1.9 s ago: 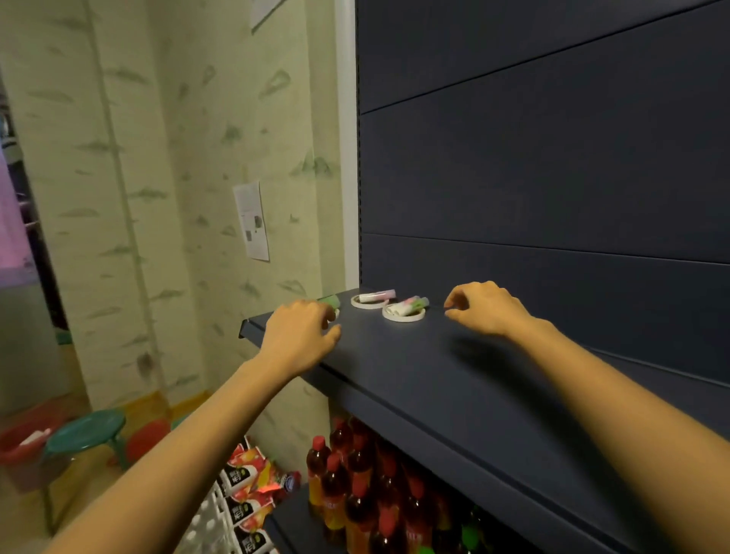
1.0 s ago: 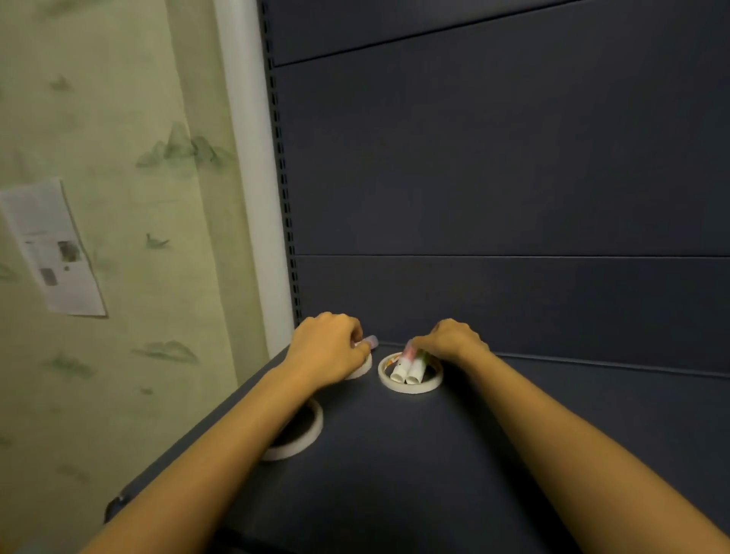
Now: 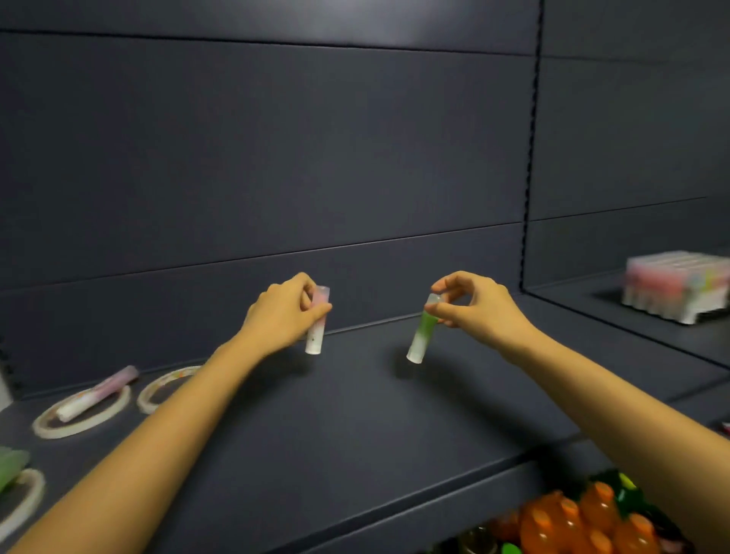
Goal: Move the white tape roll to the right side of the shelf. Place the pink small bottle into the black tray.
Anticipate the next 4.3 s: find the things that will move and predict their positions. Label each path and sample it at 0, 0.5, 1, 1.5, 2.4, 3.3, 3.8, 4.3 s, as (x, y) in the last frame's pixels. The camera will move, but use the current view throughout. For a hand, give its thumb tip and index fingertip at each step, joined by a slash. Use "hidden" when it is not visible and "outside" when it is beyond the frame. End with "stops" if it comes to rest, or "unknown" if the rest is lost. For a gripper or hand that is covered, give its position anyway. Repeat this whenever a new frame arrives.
pink small bottle: (317, 321) (609, 325) outside (718, 292) (719, 291) hidden hidden hidden
green small bottle: (424, 329) outside outside outside (728, 291) hidden hidden hidden
left hand: (328, 301)/(316, 299) (629, 303)/(613, 299) outside outside/(721, 269) (699, 272)/(662, 264) outside outside outside
right hand: (425, 305)/(429, 292) outside outside outside (720, 253)/(700, 260) (569, 436)/(526, 426) (263, 543)/(237, 539) outside/(31, 461)

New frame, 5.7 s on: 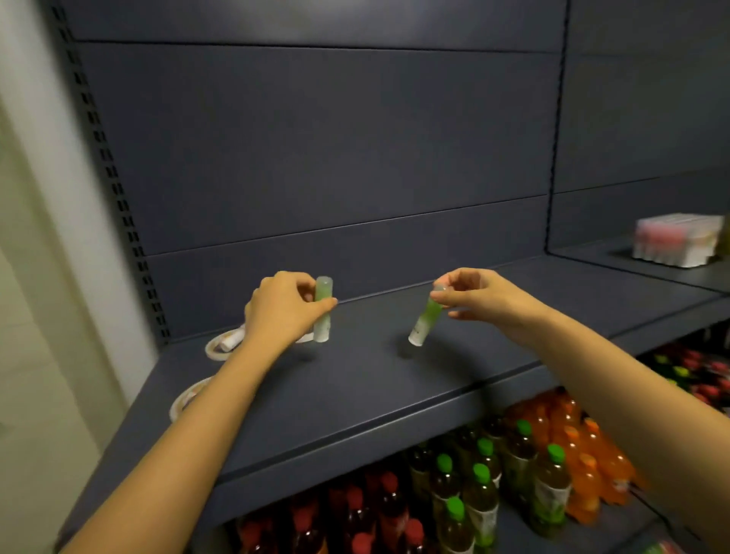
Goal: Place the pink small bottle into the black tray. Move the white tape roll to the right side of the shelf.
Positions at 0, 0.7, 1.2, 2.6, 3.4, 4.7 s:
green small bottle: (323, 308) (688, 277) outside (699, 242) stops
green small bottle: (428, 316) outside outside (707, 240) stops
left hand: (335, 296)/(324, 296) (704, 265)/(689, 261) outside (720, 206)/(704, 207) (693, 289)/(664, 295) (280, 344)/(266, 350)
right hand: (429, 296)/(434, 293) outside outside (714, 214)/(703, 214) (680, 254)/(652, 252) (313, 312)/(326, 313)

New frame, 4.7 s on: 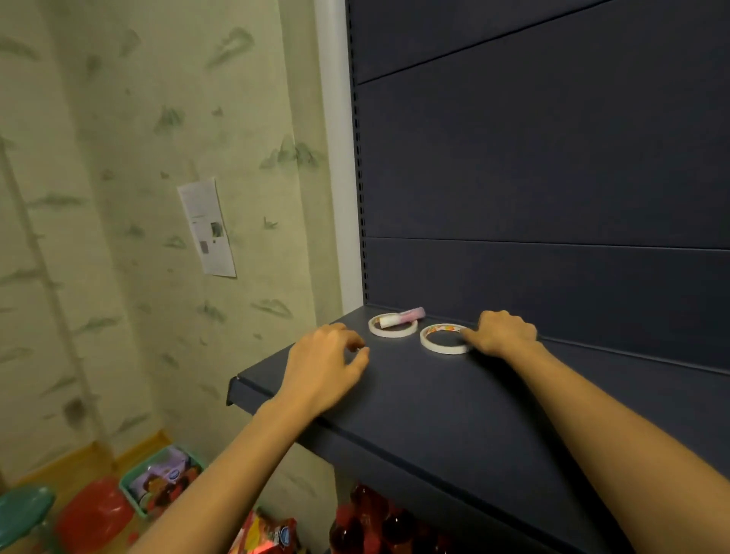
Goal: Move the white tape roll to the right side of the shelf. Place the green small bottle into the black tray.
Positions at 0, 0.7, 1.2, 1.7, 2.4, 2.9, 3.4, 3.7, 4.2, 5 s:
pale pink small bottle: (401, 318) (415, 311) (520, 303) outside hidden hidden hidden hidden hidden hidden
white tape roll: (447, 338) (487, 349) (637, 409) hidden hidden hidden hidden hidden hidden hidden
left hand: (368, 339)/(367, 338) (424, 315)/(414, 317) (544, 294)/(540, 282) unknown
right hand: (457, 328)/(480, 337) (505, 336)/(517, 346) (682, 406)/(702, 419) unknown

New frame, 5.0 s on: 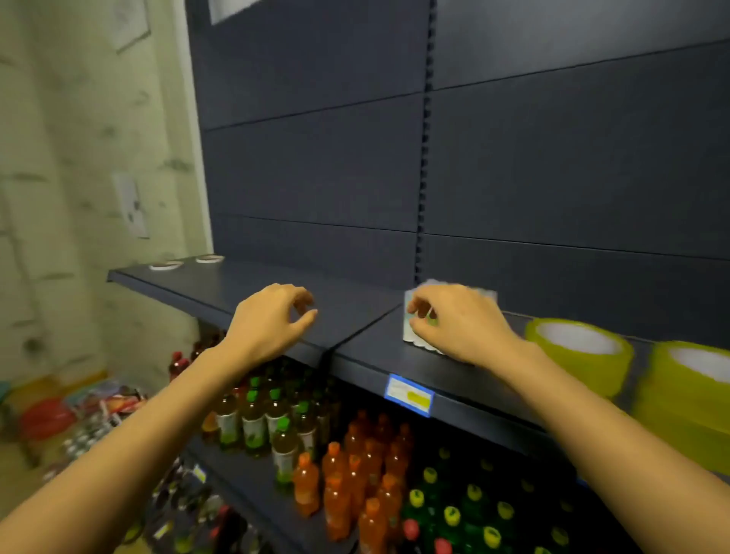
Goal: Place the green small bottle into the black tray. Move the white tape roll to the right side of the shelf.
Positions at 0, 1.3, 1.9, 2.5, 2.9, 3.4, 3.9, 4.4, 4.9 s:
white tape roll: (210, 259) (210, 259) (210, 259) (208, 260) (231, 264) (262, 322) (397, 412) outside outside
white tape roll: (165, 265) (165, 265) (175, 270) (175, 251) (227, 256) (279, 305) (394, 343) (705, 381) outside
left hand: (319, 303)/(314, 297) (119, 265)/(120, 264) (166, 261)/(160, 268) (169, 245)/(154, 248) (215, 246)/(208, 252) (268, 287)/(252, 293) (376, 315)/(347, 316) (643, 333)/(609, 347) outside
right hand: (411, 309)/(405, 301) (177, 263)/(180, 265) (206, 252)/(216, 256) (215, 254)/(214, 257) (241, 261)/(238, 271) (277, 317)/(272, 342) (431, 421)/(430, 491) outside unknown

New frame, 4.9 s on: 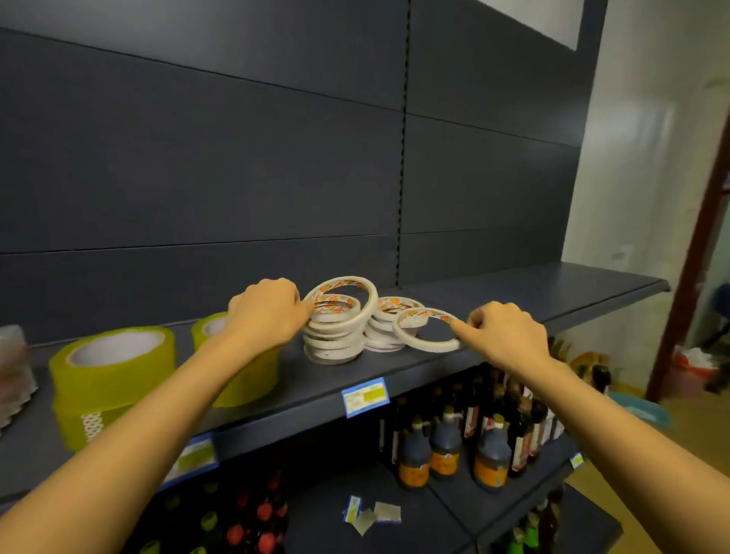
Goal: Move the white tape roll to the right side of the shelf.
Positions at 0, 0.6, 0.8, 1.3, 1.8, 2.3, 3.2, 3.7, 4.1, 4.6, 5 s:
white tape roll: (428, 329) (400, 311) (400, 311) (400, 311) hidden hidden hidden hidden hidden hidden hidden
white tape roll: (340, 304) (386, 289) (396, 298) (418, 290) (415, 293) (411, 285) (396, 282) (393, 282) (389, 283) stops
stack of white tape rolls: (391, 326) (391, 326) (391, 326) (391, 326) (405, 318) (404, 310) (393, 304) stops
left hand: (311, 293)/(293, 318) (361, 276)/(351, 291) (372, 284)/(364, 293) (427, 310)/(404, 291) (408, 294)/(380, 288) (375, 278)/(398, 287) (377, 265)/(376, 279) (376, 265)/(378, 285) (363, 268)/(381, 281) (365, 274)/(386, 285) (365, 274)/(381, 286)
right hand: (445, 310)/(469, 339) (420, 282)/(437, 304) (430, 277)/(439, 298) (402, 273)/(377, 299) (409, 281)/(380, 306) (418, 273)/(391, 288) (418, 264)/(380, 285) (414, 267)/(383, 283) (409, 268)/(384, 274) (407, 271)/(385, 288) (407, 270)/(380, 289)

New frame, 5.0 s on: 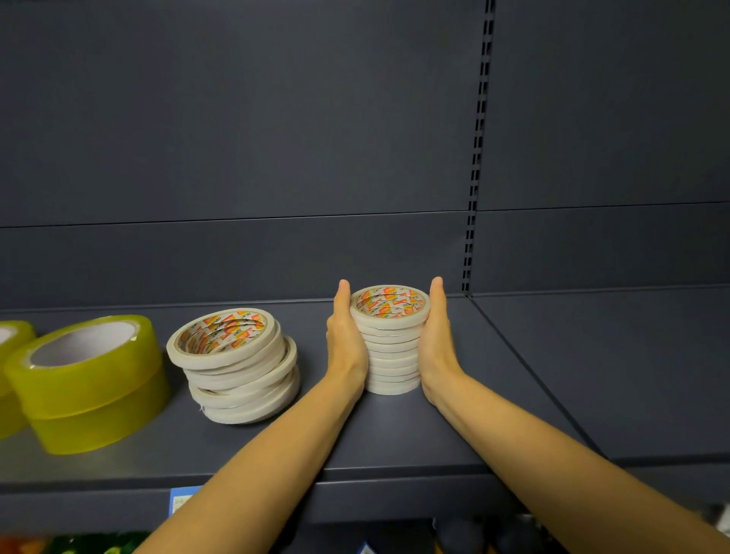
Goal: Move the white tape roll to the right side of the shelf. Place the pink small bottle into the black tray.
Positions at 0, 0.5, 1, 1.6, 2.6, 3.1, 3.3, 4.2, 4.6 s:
white tape roll: (222, 336) (222, 336) (222, 336) (253, 320) (266, 312) (262, 315) (263, 314) (298, 313) (269, 318)
white tape roll: (390, 305) (413, 310) stops
stack of white tape rolls: (391, 342) (415, 349) stops
stack of white tape rolls: (237, 369) (237, 369) (237, 369) (257, 358) (268, 352) (267, 355) (267, 355) (303, 353) (265, 363)
left hand: (346, 280)/(387, 299) (370, 290)/(413, 307) (211, 336)/(215, 323) (200, 297)/(258, 314) (204, 280)/(275, 306) (199, 286)/(272, 310) (208, 286)/(272, 308) (256, 296)/(302, 312) (112, 343)/(129, 332)
right hand: (429, 279)/(382, 304) (456, 289)/(413, 308) (466, 285)/(459, 270) (308, 298)/(262, 322) (324, 295)/(294, 310) (338, 299)/(288, 312) (318, 293)/(275, 308) (342, 295)/(319, 312) (285, 313)/(299, 261)

